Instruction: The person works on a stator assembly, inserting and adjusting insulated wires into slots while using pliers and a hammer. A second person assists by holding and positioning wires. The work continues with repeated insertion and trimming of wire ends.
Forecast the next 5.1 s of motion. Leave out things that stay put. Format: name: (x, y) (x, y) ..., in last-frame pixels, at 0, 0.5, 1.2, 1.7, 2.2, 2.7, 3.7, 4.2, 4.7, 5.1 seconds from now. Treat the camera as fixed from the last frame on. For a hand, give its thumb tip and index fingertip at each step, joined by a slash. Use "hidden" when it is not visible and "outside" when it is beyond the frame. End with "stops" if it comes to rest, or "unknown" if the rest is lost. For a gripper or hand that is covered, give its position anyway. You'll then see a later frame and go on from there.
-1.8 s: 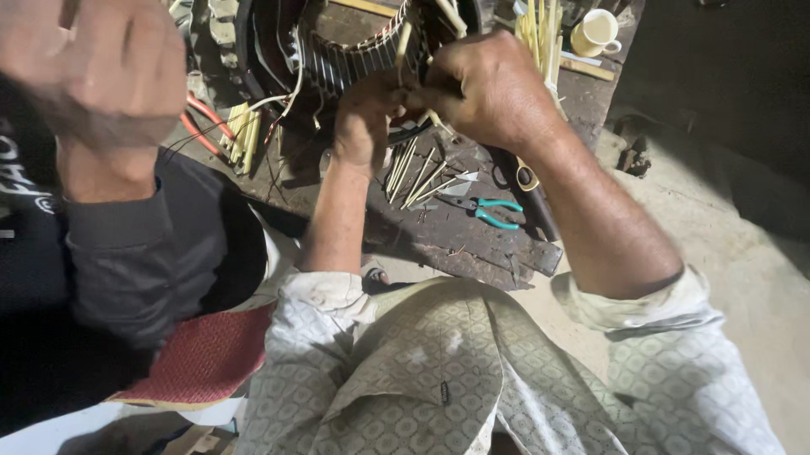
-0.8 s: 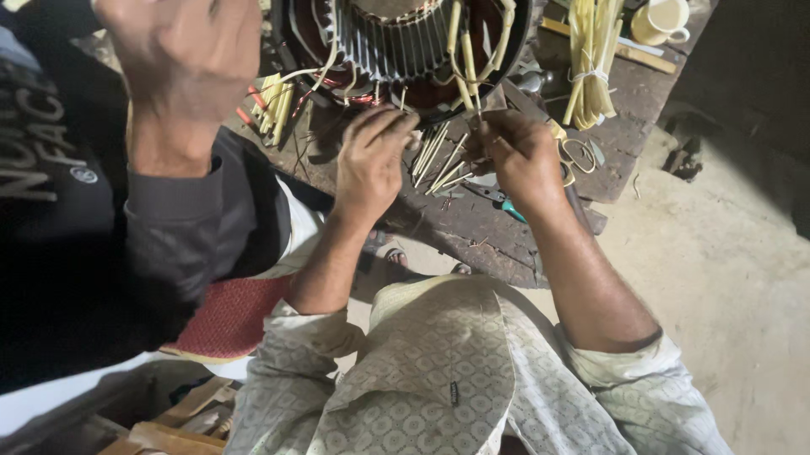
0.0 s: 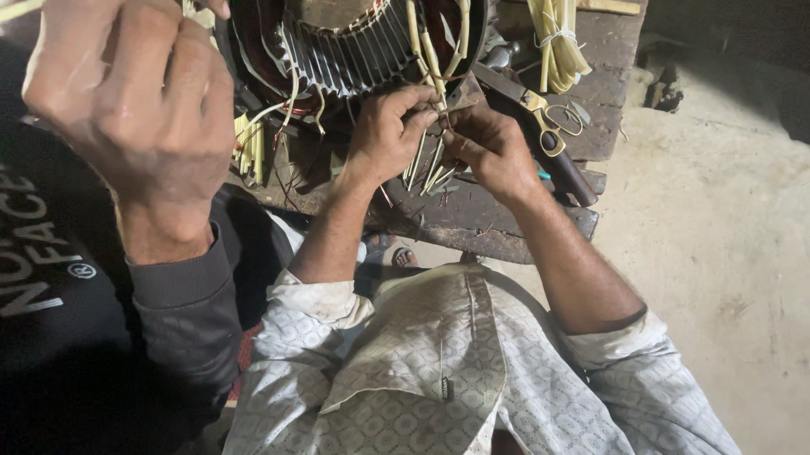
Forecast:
bunch of yellow-sleeved copper wire leads: (440, 94) (437, 83) (435, 88) (437, 90) (442, 91) (440, 94) (438, 91) (439, 93) (431, 105) (444, 113)
left hand: (433, 113)/(437, 97) (427, 112)/(437, 99) (424, 114)/(438, 104) (425, 120)/(442, 111) (430, 120)/(447, 108) (431, 116)/(443, 108) (428, 112)/(444, 104) (418, 128)/(426, 109) (426, 143)/(423, 86) (354, 174)/(368, 140)
right hand: (450, 139)/(444, 128) (445, 104)/(440, 122) (458, 123)/(447, 106) (475, 123)/(460, 115) (456, 133)/(467, 91) (454, 126)/(456, 117) (458, 118)/(456, 114) (470, 132)/(473, 129) (436, 163)/(437, 172) (459, 154)/(464, 144)

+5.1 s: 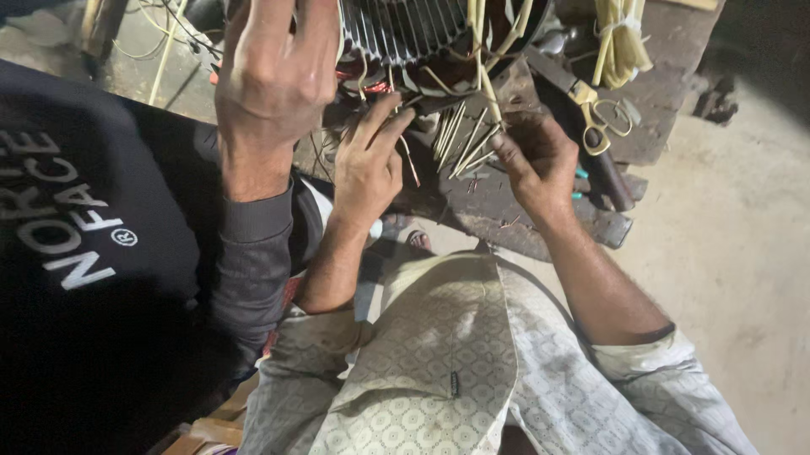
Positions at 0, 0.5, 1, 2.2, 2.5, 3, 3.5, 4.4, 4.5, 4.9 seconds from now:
bunch of yellow-sleeved copper wire leads: (489, 94) (463, 103) (462, 96) (463, 87) (463, 87) (464, 88) stops
left hand: (387, 147)/(406, 113) (440, 129)/(446, 115) (452, 118)/(463, 105) (450, 108)/(461, 92) (455, 109)/(460, 80) stops
right hand: (498, 139)/(505, 129) (462, 150)/(460, 139) (458, 140)/(457, 133) (465, 123)/(458, 122) (475, 117)/(465, 131) (468, 133)/(472, 115) (467, 131)/(483, 112) (472, 122)/(475, 131) (464, 127)/(471, 130) (468, 127)/(476, 131)

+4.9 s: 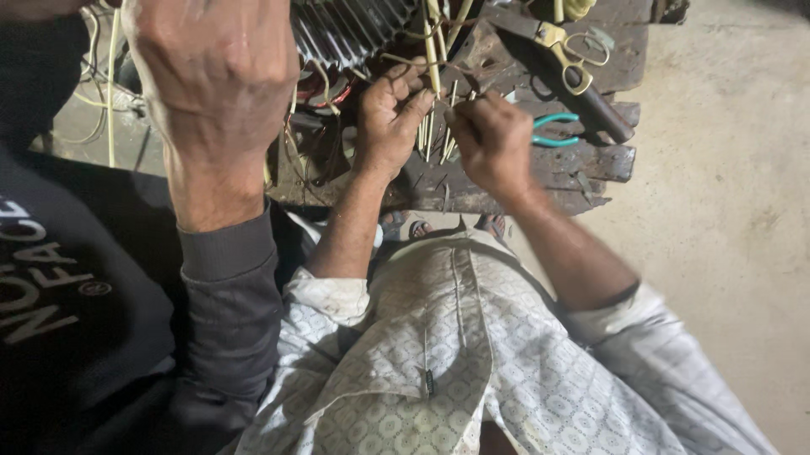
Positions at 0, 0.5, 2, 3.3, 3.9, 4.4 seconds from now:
red-handled pliers: (184, 128) (184, 128) hidden (508, 224) (548, 167) (525, 133)
left hand: (428, 95)/(425, 64) (420, 97)/(415, 67) (255, 104)/(249, 91) (490, 286)/(477, 276) (423, 108)/(438, 103) (428, 98)/(440, 98)
right hand: (448, 107)/(457, 108) (446, 121)/(455, 113) (539, 157)/(552, 143) (502, 249)/(483, 200) (540, 198)/(544, 174) (529, 165)/(530, 129)

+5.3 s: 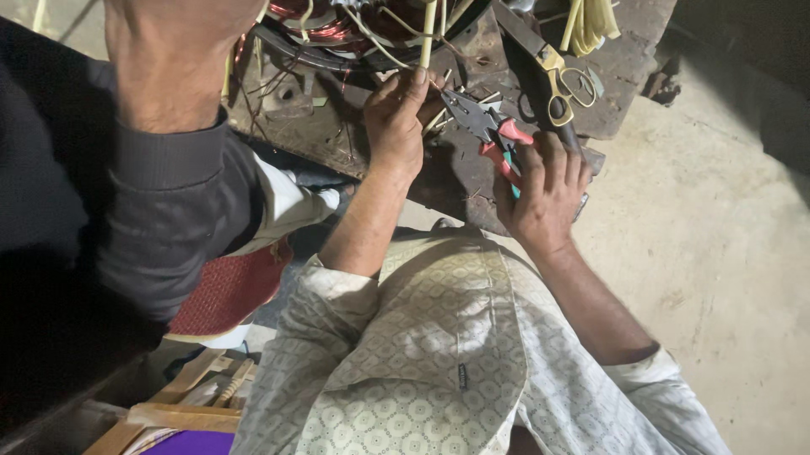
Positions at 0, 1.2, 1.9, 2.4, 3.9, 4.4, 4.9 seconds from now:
red-handled pliers: (494, 136) (475, 154) (472, 160) (489, 147) (540, 112) (529, 112) (520, 116)
bunch of yellow-sleeved copper wire leads: (425, 53) (429, 46) (429, 42) (428, 38) (442, 9) stops
left hand: (420, 74)/(430, 76) (424, 77)/(432, 79) (421, 71)/(427, 76) (421, 73)/(427, 77) (417, 27)/(452, 34) (435, 32)/(451, 48) (439, 38)/(452, 47)
right hand: (493, 184)/(526, 144) (471, 216)/(499, 151) (483, 214)/(488, 164) (491, 190)/(530, 151) (541, 165)/(556, 116) (536, 165)/(545, 113) (531, 163)/(547, 122)

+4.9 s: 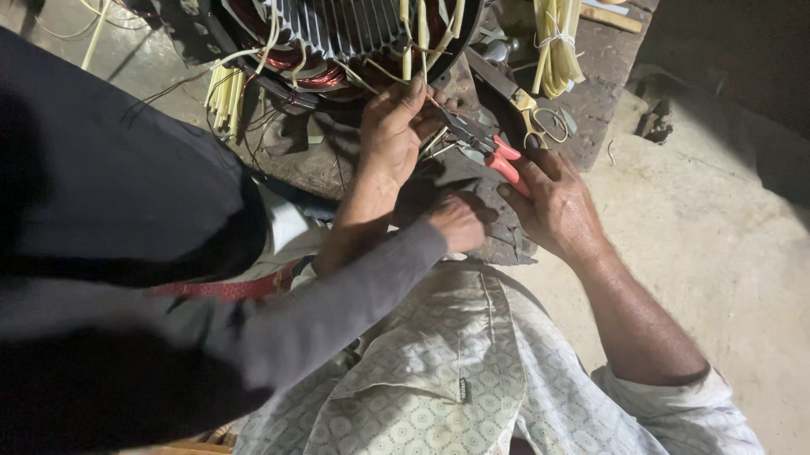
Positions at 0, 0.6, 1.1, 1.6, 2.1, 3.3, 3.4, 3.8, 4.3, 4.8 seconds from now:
red-handled pliers: (491, 149) (489, 155) (477, 167) (476, 178) (481, 175) (499, 161) (500, 160) (499, 164) (500, 162) (492, 174)
left hand: (415, 84)/(428, 91) (423, 87)/(433, 97) (426, 85)/(431, 91) (424, 92)/(432, 104) (430, 97)/(437, 101) (430, 94)/(439, 102) (431, 94)/(438, 99) stops
right hand: (504, 191)/(515, 154) (505, 203)/(526, 144) (495, 213)/(478, 184) (506, 216)/(490, 225) (490, 236)/(508, 164) (500, 196)/(510, 157) (501, 194)/(507, 158) (503, 201)/(522, 175) (510, 197)/(534, 141) (518, 211)/(511, 182)

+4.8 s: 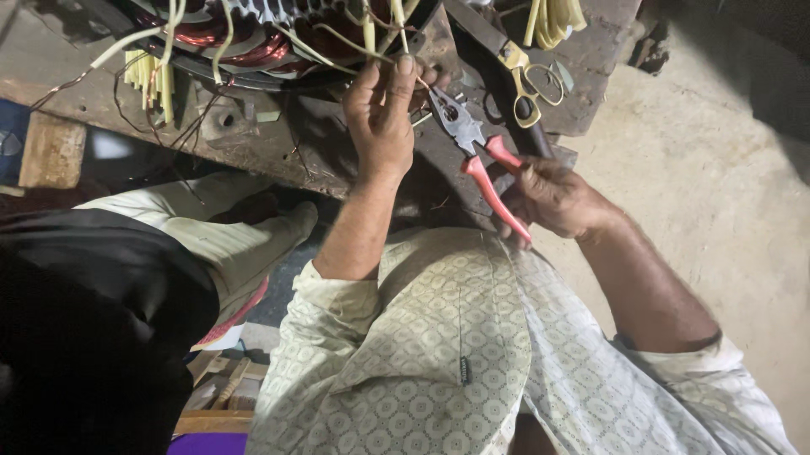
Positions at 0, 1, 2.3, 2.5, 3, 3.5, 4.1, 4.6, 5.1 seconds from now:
red-handled pliers: (478, 152) (481, 145) (528, 68) (525, 68) (519, 71) (499, 104) (515, 87) (533, 55) (513, 87)
bunch of yellow-sleeved copper wire leads: (391, 38) (389, 37) outside outside outside outside stops
left hand: (408, 62)/(418, 72) (406, 62)/(415, 68) (390, 17)/(411, 11) (394, 14)/(415, 12) (394, 14)/(415, 12) (403, 13)/(421, 13) (405, 13)/(423, 15) (404, 13)/(418, 10) (406, 13)/(421, 7)
right hand: (508, 196)/(500, 157) (522, 168)/(495, 185) (552, 124)/(568, 75) (543, 124)/(561, 72) (547, 119)/(557, 71) (526, 175)/(524, 93) (532, 127)/(550, 64) (557, 83)/(596, 38) (558, 125)/(550, 63)

